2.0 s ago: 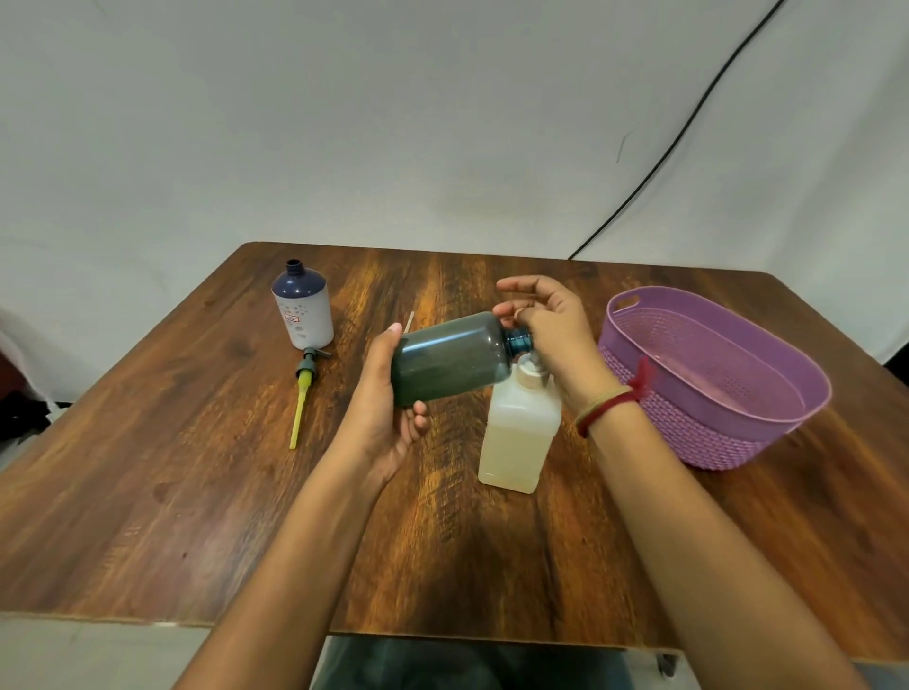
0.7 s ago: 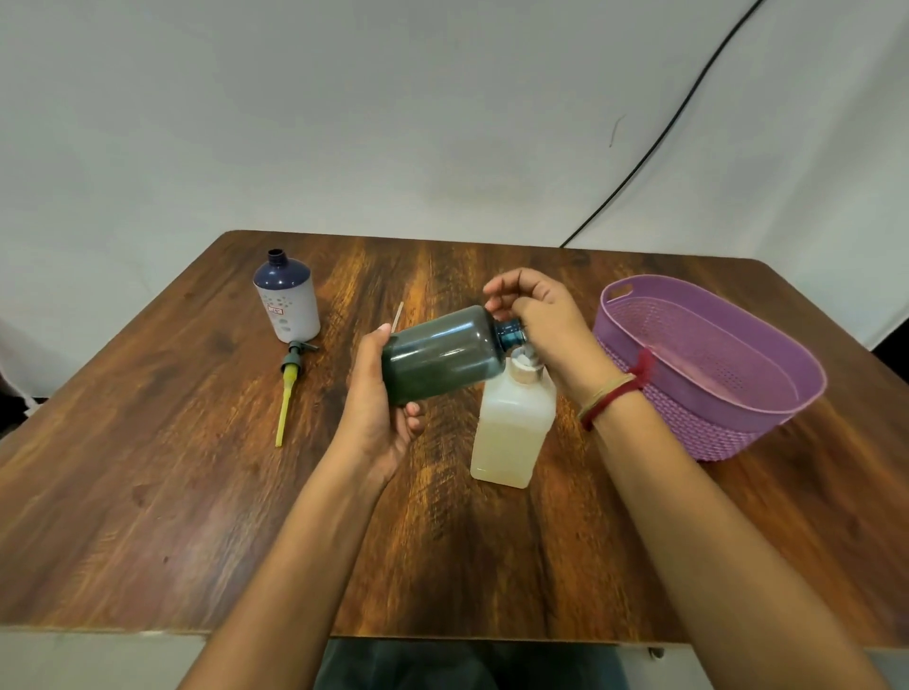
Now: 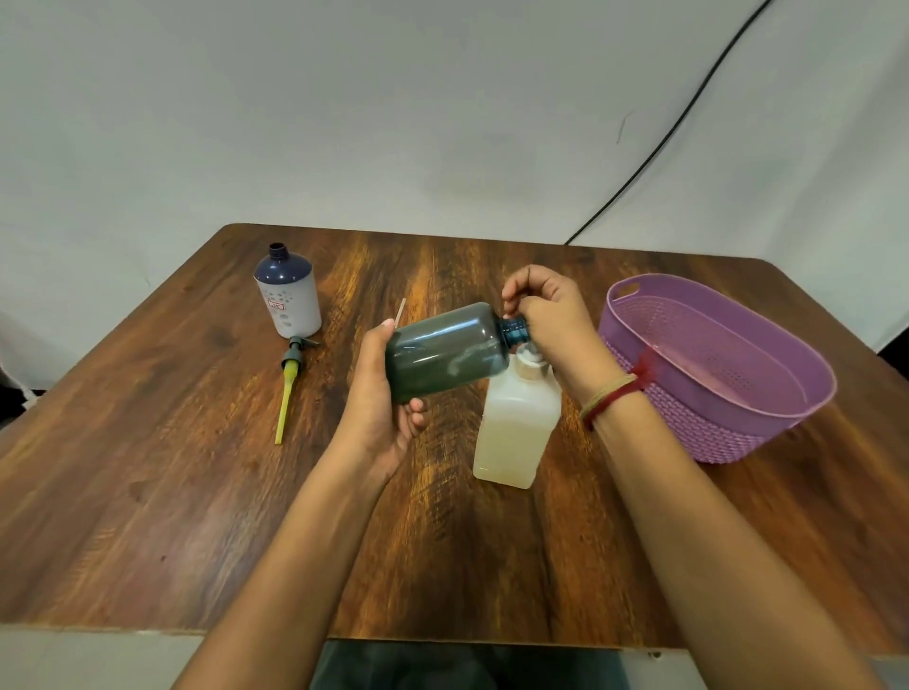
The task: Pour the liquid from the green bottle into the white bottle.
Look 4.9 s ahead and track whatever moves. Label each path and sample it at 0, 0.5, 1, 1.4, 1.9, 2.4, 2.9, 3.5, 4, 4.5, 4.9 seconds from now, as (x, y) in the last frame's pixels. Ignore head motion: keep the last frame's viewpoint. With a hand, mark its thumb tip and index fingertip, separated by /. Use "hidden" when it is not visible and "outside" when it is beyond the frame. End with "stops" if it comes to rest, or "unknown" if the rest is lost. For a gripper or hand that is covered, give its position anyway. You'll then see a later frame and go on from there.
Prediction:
right hand: (521, 310)/(503, 300) (513, 314)/(483, 299) (515, 305)/(485, 294) (517, 311)/(499, 306) (515, 304)/(486, 294) (513, 307)/(483, 295) (512, 316)/(482, 305) (512, 315)/(479, 308) (511, 308)/(478, 310) (514, 311)/(486, 322) (507, 314)/(475, 324)

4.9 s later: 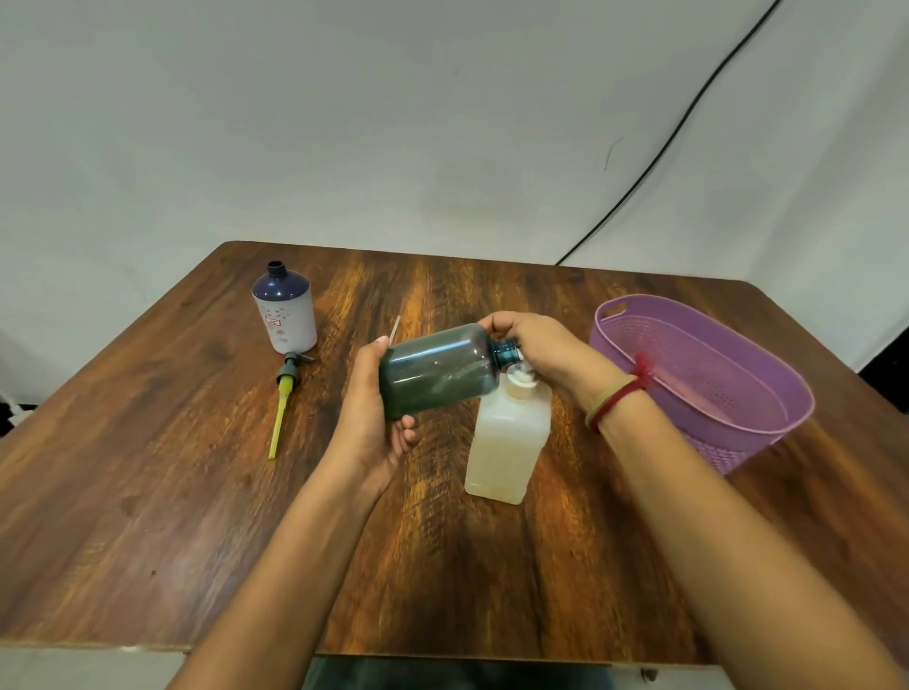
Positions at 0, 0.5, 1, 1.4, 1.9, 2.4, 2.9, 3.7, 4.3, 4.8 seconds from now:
left hand: (386, 338)/(423, 360) (388, 342)/(424, 364) (387, 336)/(424, 359) (382, 332)/(416, 355) (385, 328)/(412, 353) (382, 319)/(412, 347) (384, 322)/(416, 351) (398, 325)/(426, 350) stops
right hand: (499, 332)/(469, 341) (506, 332)/(472, 338) (515, 314)/(486, 314) (490, 363)/(509, 310) (477, 376)/(516, 340) (479, 359)/(520, 323) (486, 351)/(521, 326) (465, 368)/(521, 320) (457, 388)/(516, 340) (459, 383)/(517, 327)

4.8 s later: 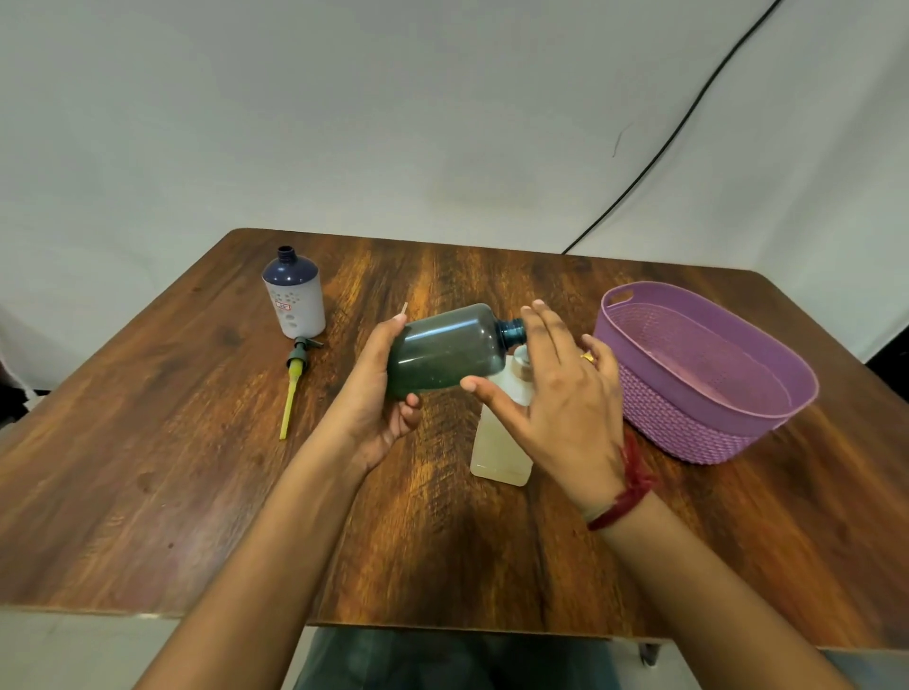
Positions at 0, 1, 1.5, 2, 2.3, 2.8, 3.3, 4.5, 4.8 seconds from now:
right hand: (466, 364)/(523, 312) (462, 369)/(531, 320) (466, 366)/(526, 327) (470, 356)/(527, 295) (462, 370)/(526, 316) (468, 356)/(526, 293) (458, 377)/(524, 318) (462, 365)/(524, 322) (475, 354)/(525, 297)

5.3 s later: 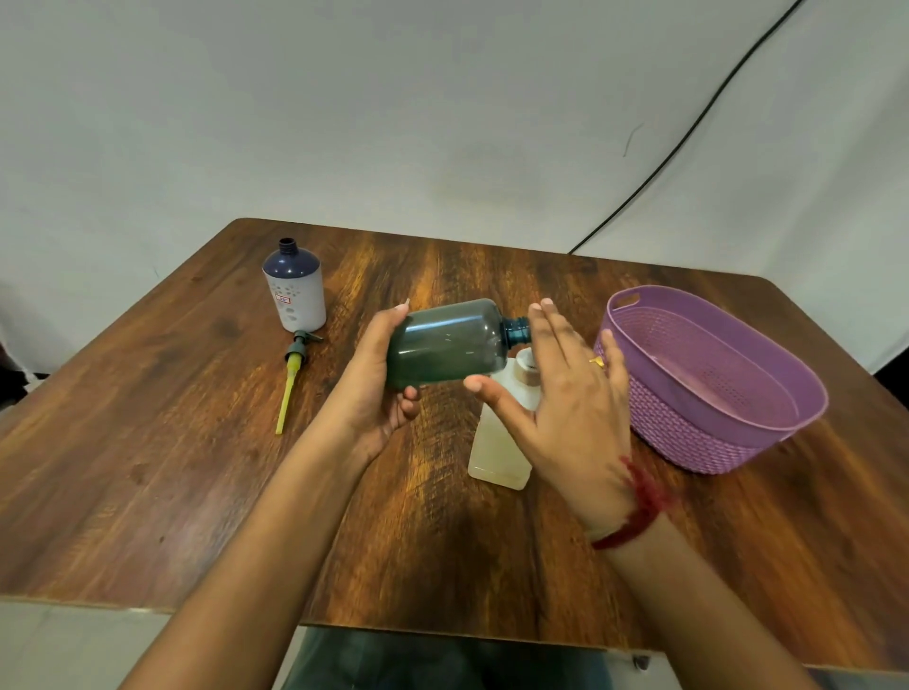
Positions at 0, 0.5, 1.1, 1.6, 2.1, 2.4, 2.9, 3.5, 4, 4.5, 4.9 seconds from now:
right hand: (469, 368)/(527, 306) (514, 343)/(525, 306) (543, 307)/(517, 321) (533, 307)/(526, 270) (533, 306)/(502, 328) (543, 303)/(516, 350) (539, 305)/(510, 312) (518, 268)/(496, 320) (518, 294)/(498, 292) (525, 303)/(497, 285) (522, 305)/(494, 281)

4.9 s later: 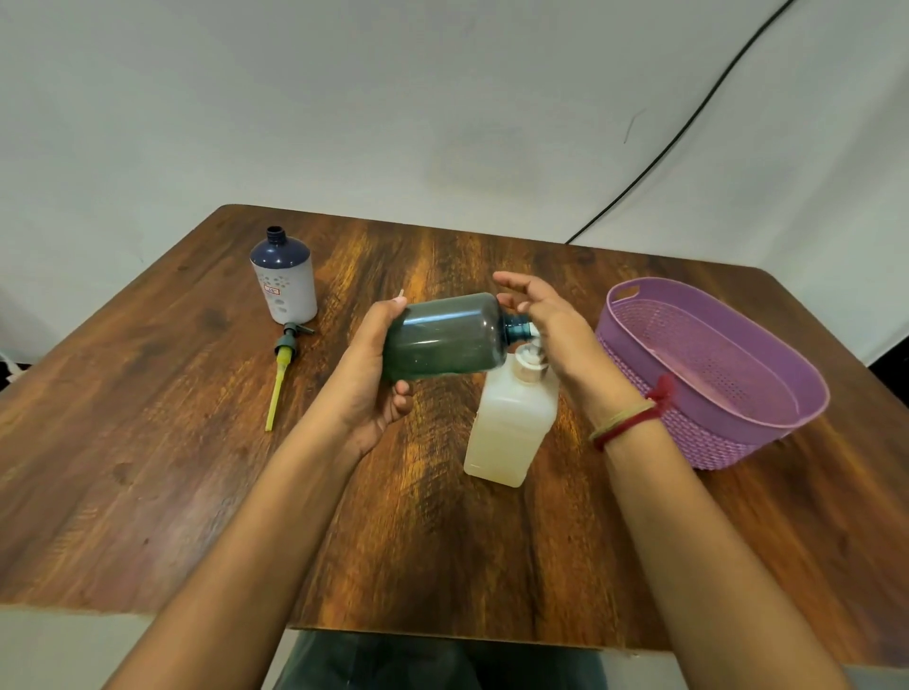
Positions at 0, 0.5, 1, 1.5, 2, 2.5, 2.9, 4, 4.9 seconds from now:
right hand: (521, 300)/(492, 274) (527, 304)/(501, 265) (515, 285)/(494, 273) (523, 306)/(490, 258) (525, 309)/(487, 278) (522, 313)/(484, 295) (525, 315)/(488, 277) (529, 309)/(487, 266) (526, 304)/(486, 281)

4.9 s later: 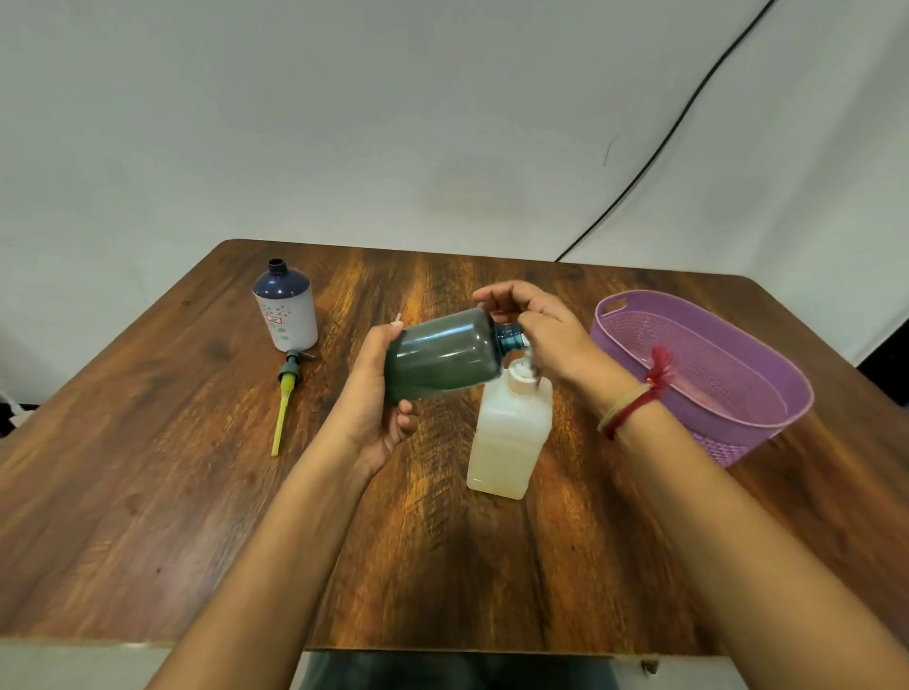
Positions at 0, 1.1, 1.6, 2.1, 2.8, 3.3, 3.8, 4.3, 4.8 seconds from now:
left hand: (403, 324)/(429, 350) (404, 342)/(436, 369) (407, 344)/(441, 373) (407, 340)/(439, 368) stops
right hand: (517, 320)/(477, 301) (512, 330)/(473, 305) (515, 324)/(474, 306) (513, 326)/(473, 307) (512, 325)/(470, 309) (510, 326)/(470, 318) (515, 325)/(474, 312) (511, 335)/(474, 311) (515, 324)/(486, 326)

